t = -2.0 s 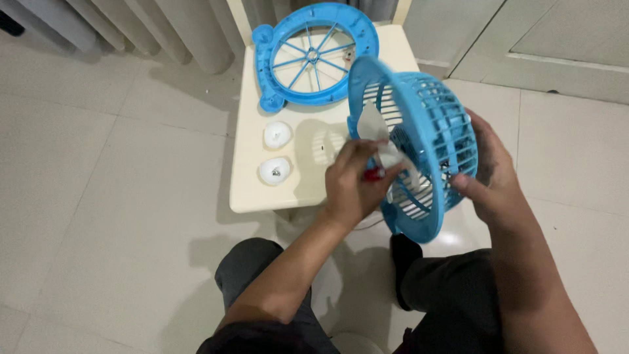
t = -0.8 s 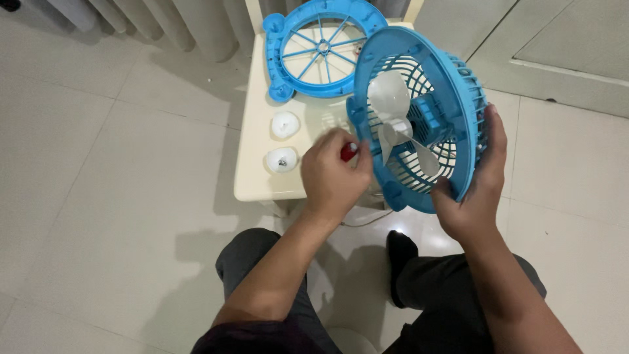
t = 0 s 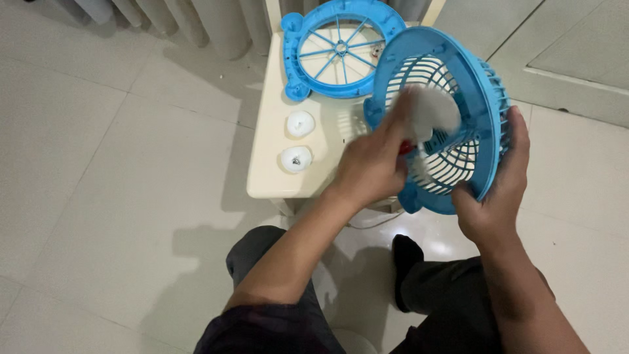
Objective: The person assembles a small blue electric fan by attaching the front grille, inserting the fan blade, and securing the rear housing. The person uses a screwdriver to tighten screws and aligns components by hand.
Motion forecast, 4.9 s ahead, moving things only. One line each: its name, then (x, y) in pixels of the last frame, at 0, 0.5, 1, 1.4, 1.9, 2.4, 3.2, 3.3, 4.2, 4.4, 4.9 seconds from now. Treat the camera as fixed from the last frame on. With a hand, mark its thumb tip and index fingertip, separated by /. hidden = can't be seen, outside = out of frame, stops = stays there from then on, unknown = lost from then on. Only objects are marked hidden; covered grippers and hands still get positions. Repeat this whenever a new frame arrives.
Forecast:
blue fan rear housing: (440, 120) (434, 129) (462, 125) (473, 109) (455, 97) (453, 92) (432, 87) (435, 86) (434, 95) (436, 91) (434, 88)
white fan blade: (423, 126) (417, 135) (436, 139) (464, 129) (445, 121) (441, 119) (423, 112) (427, 115) (420, 119) (427, 117) (431, 116)
red-capped screwdriver: (404, 148) (385, 133) (361, 113) (398, 154) (393, 146) (388, 149) (370, 143) stops
left hand: (384, 200)/(382, 191) (380, 211)/(375, 200) (403, 121)/(367, 111) (419, 130)/(406, 133) (393, 128)/(395, 107) (387, 127)/(386, 112) (381, 119)/(376, 106) (381, 118)/(376, 105) stops
right hand: (462, 192)/(508, 116) (467, 190)/(508, 110) (520, 155)/(576, 116) (459, 118)/(454, 121) (446, 109)/(439, 105) (434, 138)/(437, 118) (438, 153)/(451, 150) (406, 172)/(421, 166) (391, 196)/(390, 185) (393, 169)/(404, 168) (439, 104)/(431, 118)

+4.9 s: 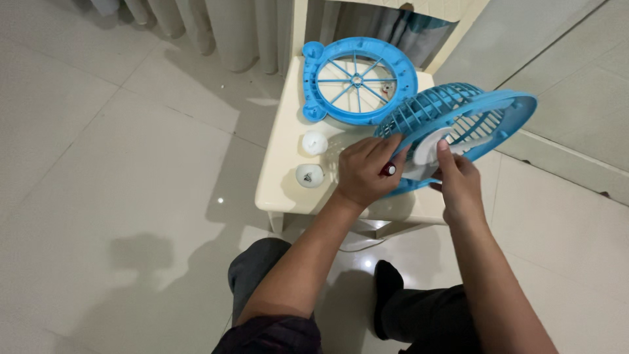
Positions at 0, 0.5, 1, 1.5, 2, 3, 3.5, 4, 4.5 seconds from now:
blue fan rear housing: (454, 131) (457, 129) (469, 168) (457, 156) (459, 147) (455, 148) (460, 156) (457, 148) (463, 155)
white fan blade: (437, 153) (435, 157) (460, 183) (452, 177) (444, 174) (438, 170) (445, 174) (432, 167) (446, 172)
red-capped screwdriver: (388, 170) (384, 175) (408, 234) (399, 219) (390, 198) (381, 188) (382, 189) (379, 183) (380, 182)
left hand: (404, 147)/(400, 137) (395, 150)/(395, 142) (407, 204)/(423, 190) (398, 190)/(410, 173) (395, 173)/(396, 162) (398, 162)/(393, 160) stops
right hand: (447, 143)/(436, 155) (442, 144)/(428, 139) (436, 184)/(449, 176) (457, 176)/(449, 167) (409, 244)/(404, 238) (429, 209)/(428, 206) (404, 233)/(405, 208) (396, 221)/(398, 208) (402, 229)/(398, 223)

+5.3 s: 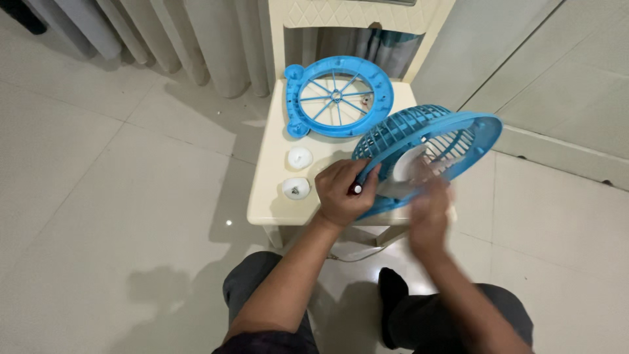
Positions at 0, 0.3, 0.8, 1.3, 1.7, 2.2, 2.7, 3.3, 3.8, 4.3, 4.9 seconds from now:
blue fan rear housing: (425, 155) (426, 156) (427, 151) (427, 151) (431, 159) (433, 160) (478, 201) (458, 185) (434, 160) (442, 169) (417, 175)
white fan blade: (414, 171) (417, 172) (418, 167) (417, 173) (418, 178) (418, 178) (457, 215) (440, 201) (421, 170) (414, 182) (403, 184)
red-capped screwdriver: (356, 189) (355, 187) (362, 190) (364, 195) (357, 189) (363, 191) (386, 195) (368, 185) (343, 161) (353, 178) (325, 184)
left hand: (375, 166)/(369, 164) (376, 167)/(368, 167) (378, 167)/(374, 165) (374, 169)/(371, 164) (375, 165)/(367, 163) (394, 201)/(375, 166) (419, 231)/(413, 159) (403, 220)/(394, 152) (359, 147)/(368, 147) (376, 159)/(370, 147) (341, 158)/(325, 153)
right hand: (419, 206)/(425, 190) (379, 262)/(375, 265) (422, 160)/(411, 168) (405, 183)/(422, 166) (440, 199)/(447, 184) (415, 166)/(418, 167) (474, 185)/(459, 178) (434, 178)/(433, 170) (409, 176)/(429, 167) (411, 192)/(421, 171) (472, 192)/(487, 163)

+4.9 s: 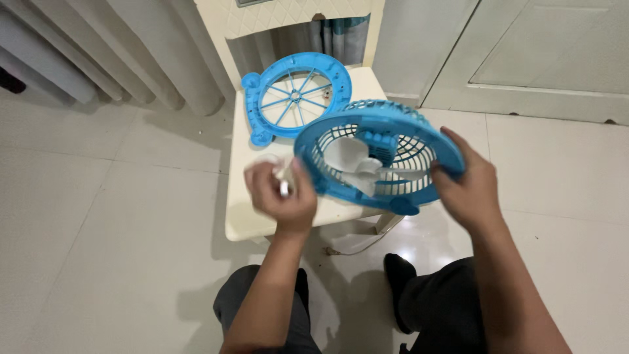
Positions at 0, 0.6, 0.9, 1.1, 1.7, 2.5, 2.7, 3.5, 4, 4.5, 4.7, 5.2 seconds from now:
blue fan rear housing: (379, 157) (378, 150) (383, 157) (380, 159) (373, 177) (356, 161) (359, 151) (387, 155) (380, 149) (397, 154) stops
white fan blade: (368, 169) (359, 155) (358, 161) (355, 160) (350, 170) (338, 155) (342, 147) (384, 148) (375, 140) (388, 146) stops
red-capped screwdriver: (284, 186) (348, 176) (343, 166) (343, 165) (336, 178) (330, 148) (331, 132) (372, 134) (278, 131) (298, 165) (296, 163) (291, 149)
left hand: (296, 157)/(276, 155) (362, 172)/(362, 143) (359, 177)/(364, 147) (356, 177)/(365, 153) (347, 190)/(349, 163) (334, 174)/(320, 158) (351, 155)/(324, 147) (389, 142)/(369, 144) (282, 103)/(276, 119) (300, 138)/(290, 143) stops
right hand: (435, 164)/(447, 131) (388, 214)/(436, 165) (393, 198)/(434, 118) (390, 199)/(416, 127) (375, 227)/(407, 162) (368, 217)/(398, 167) (377, 208)/(406, 161) (446, 161)/(461, 163) (381, 159)/(395, 119) (406, 156)/(407, 141) (407, 156)/(409, 139) (404, 157)/(404, 140)

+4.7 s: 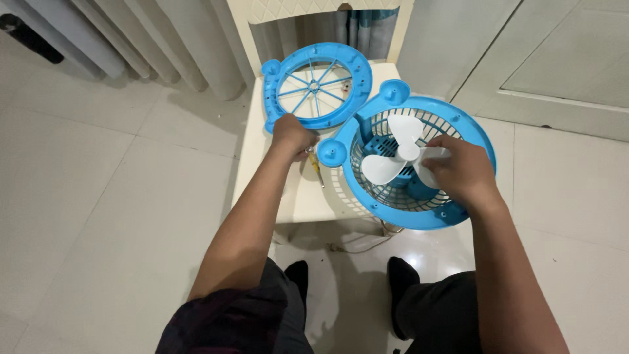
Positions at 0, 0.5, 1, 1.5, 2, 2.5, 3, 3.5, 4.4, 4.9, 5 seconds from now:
white fan blade: (408, 151) (405, 152) (407, 154) (415, 152) (415, 156) (418, 151) (414, 154) (414, 153) (415, 158) (421, 150) (413, 155)
red-capped screwdriver: (313, 160) (310, 145) (316, 146) (323, 146) stops
left hand: (320, 139)/(308, 142) (318, 140)/(309, 142) (376, 125)/(367, 116) (411, 157)/(413, 144) (405, 157)/(441, 114) (411, 159)/(423, 158) (396, 162)/(414, 153) (403, 159)/(420, 153) (414, 156)/(421, 152) (418, 163)/(428, 148) (424, 162)/(427, 137)
right hand: (427, 164)/(431, 147) (424, 165)/(426, 147) (427, 163)/(425, 145) (425, 182)/(466, 158) (434, 185)/(417, 165) (438, 184)/(428, 181) (440, 187)/(429, 182) (454, 171)/(500, 157) (461, 172)/(478, 163) stops

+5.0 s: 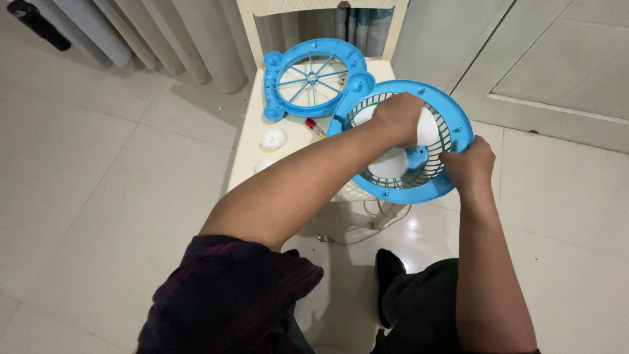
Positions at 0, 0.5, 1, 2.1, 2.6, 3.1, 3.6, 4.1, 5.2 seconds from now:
blue fan rear housing: (403, 141) (406, 137) (407, 136) (405, 138) (405, 135) (400, 140) (403, 135) (403, 124) (399, 118)
white fan blade: (398, 136) (403, 133) (407, 135) (398, 141) (408, 135) (401, 133) (397, 131) (389, 115) (398, 129)
left hand: (408, 143)/(411, 119) (386, 138)/(396, 132) (410, 137)/(398, 121) (433, 142)/(416, 141) (399, 136)/(404, 136) (406, 138)/(410, 125) (404, 109)/(386, 99) (353, 125)/(348, 130) (350, 127)/(347, 101)
right hand: (444, 155)/(459, 147) (446, 155)/(463, 147) (447, 155)/(466, 148) (445, 156)/(461, 148) (445, 152)/(463, 145) (447, 153)/(463, 145) (441, 146)/(468, 136) (371, 105)/(411, 104) (386, 121)/(402, 128)

